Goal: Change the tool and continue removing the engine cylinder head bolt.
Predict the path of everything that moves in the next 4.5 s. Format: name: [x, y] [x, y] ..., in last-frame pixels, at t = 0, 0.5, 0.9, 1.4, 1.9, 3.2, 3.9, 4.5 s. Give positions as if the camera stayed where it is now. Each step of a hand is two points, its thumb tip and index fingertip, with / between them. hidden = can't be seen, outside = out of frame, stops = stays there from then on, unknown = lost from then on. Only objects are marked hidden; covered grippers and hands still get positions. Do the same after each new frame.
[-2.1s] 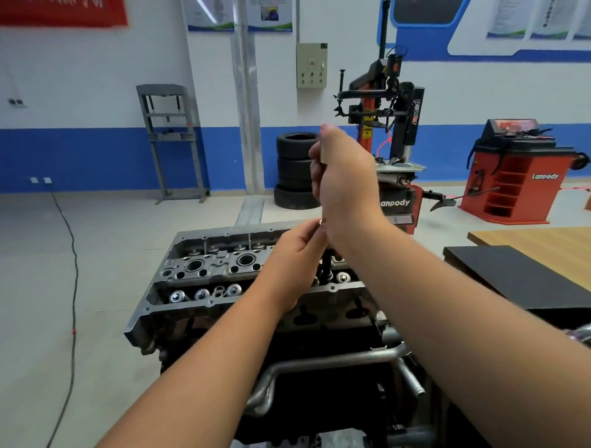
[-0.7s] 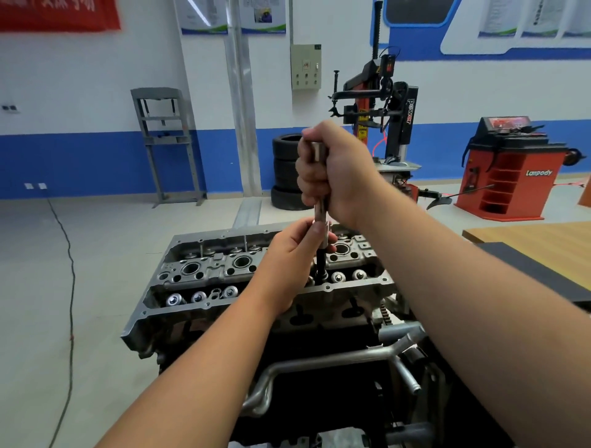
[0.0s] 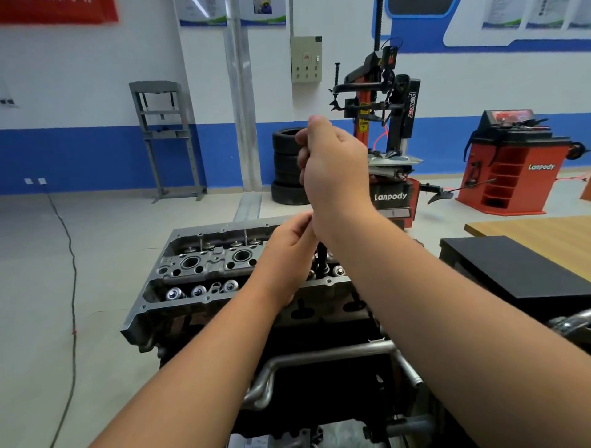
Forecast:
chrome socket extension with black bit: [320, 249] [317, 209] [323, 201] stops
left hand: [324, 215]/[341, 229] [324, 212]/[334, 219] [323, 210]/[337, 216] [321, 209]/[337, 219] [322, 208]/[339, 214] [337, 206]/[332, 216] [317, 211]/[336, 211] [330, 212]/[335, 213]
right hand: [313, 124]/[298, 150] [321, 117]/[300, 153] [304, 118]/[310, 152] [301, 116]/[305, 147] [309, 107]/[306, 145] [321, 113]/[302, 140] [330, 104]/[309, 132] [322, 117]/[307, 140]

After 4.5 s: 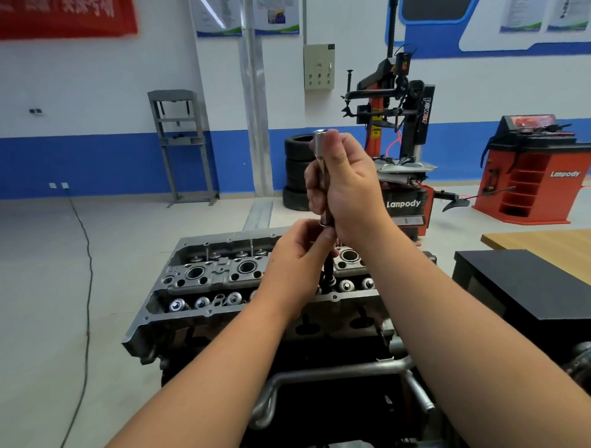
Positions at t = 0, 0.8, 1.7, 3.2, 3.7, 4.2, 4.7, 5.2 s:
chrome socket extension with black bit: [326, 211] [328, 218] [325, 216] [331, 210] [329, 211] [330, 211] [329, 211] [323, 223]
left hand: [336, 226]/[341, 226] [349, 227]/[341, 223] [347, 233]/[333, 233] [340, 224]/[334, 225] [339, 228]/[334, 229] [338, 227]/[334, 234] [342, 226]/[337, 229] [349, 231]/[334, 229]
right hand: [328, 128]/[312, 152] [318, 113]/[313, 154] [316, 128]/[306, 151] [320, 133]/[320, 158] [314, 115]/[319, 153] [311, 128]/[324, 156] [311, 125]/[322, 154] [319, 134]/[307, 158]

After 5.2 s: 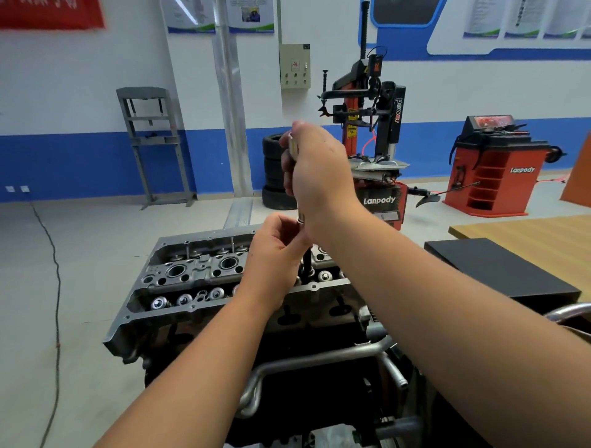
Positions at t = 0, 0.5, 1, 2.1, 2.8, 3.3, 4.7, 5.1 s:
chrome socket extension with black bit: [301, 216] [298, 219] [298, 203] [304, 202] [301, 208] [301, 208] [304, 201] [304, 203]
left hand: [326, 223]/[311, 222] [316, 233]/[307, 232] [315, 222]/[302, 230] [317, 216]/[313, 221] [302, 216]/[318, 217] [308, 217]/[322, 218] [299, 215]/[311, 212] [316, 222]/[307, 222]
right hand: [294, 132]/[284, 155] [293, 128]/[283, 153] [298, 116]/[282, 152] [306, 113]/[286, 146] [310, 114]/[292, 148] [317, 111]/[282, 154] [301, 125]/[276, 153] [283, 139]/[290, 152]

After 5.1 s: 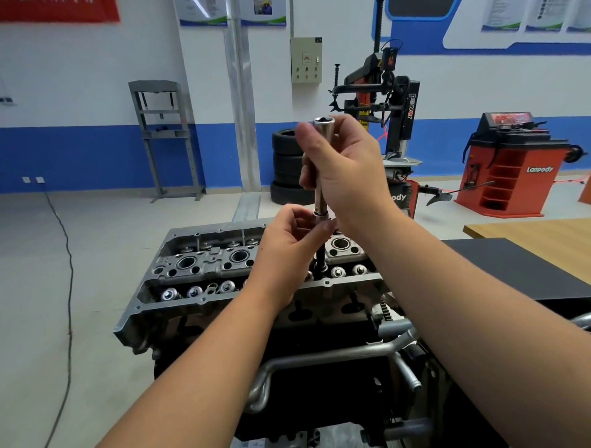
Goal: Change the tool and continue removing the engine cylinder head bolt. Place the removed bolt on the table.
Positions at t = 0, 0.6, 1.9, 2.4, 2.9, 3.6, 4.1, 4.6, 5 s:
chrome socket extension with black bit: [320, 196] [318, 195] [320, 196] [322, 195] [317, 195] [306, 168] [276, 105] [290, 188] hidden
long dark cylinder head bolt: [320, 271] [320, 271] [320, 271] [320, 271] [320, 271] [324, 272] [329, 249] [407, 181] hidden
left hand: [332, 216]/[322, 216] [316, 209]/[328, 203] [334, 214]/[329, 212] [329, 211]/[325, 219] [336, 217]/[340, 215] [322, 172]/[326, 181] [302, 120]/[306, 134] [316, 180]/[318, 191] unknown
right hand: [301, 127]/[308, 141] [310, 122]/[296, 144] [313, 130]/[318, 147] [314, 129]/[315, 143] [343, 148]/[317, 174] [316, 262]/[319, 239] [310, 221]/[321, 237] [382, 183]/[385, 182] unknown

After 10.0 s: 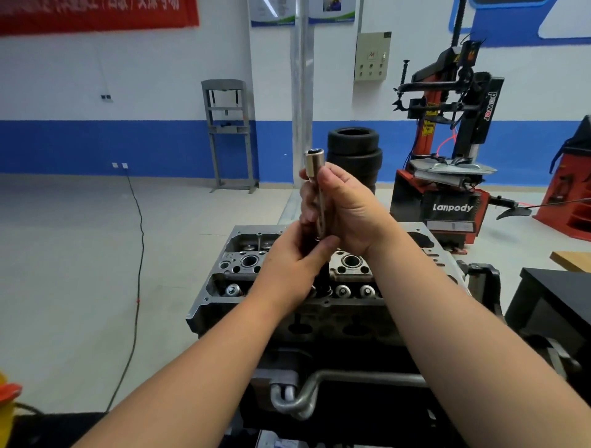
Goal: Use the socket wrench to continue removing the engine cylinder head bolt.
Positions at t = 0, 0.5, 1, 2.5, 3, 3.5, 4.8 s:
chrome socket extension with black bit: [320, 222] [322, 223] [327, 221] [321, 219] [329, 224] [316, 240] [323, 273]
left hand: [335, 235]/[335, 224] [341, 244]/[331, 234] [340, 237]/[342, 221] [340, 235]/[333, 237] [335, 234]/[345, 239] [340, 245]/[336, 239] [331, 233]/[340, 249]
right hand: [314, 171]/[300, 179] [314, 203]/[311, 196] [319, 197]/[312, 197] [301, 151]/[304, 173] [308, 149]/[326, 174] [306, 155]/[301, 175] [322, 145]/[315, 174]

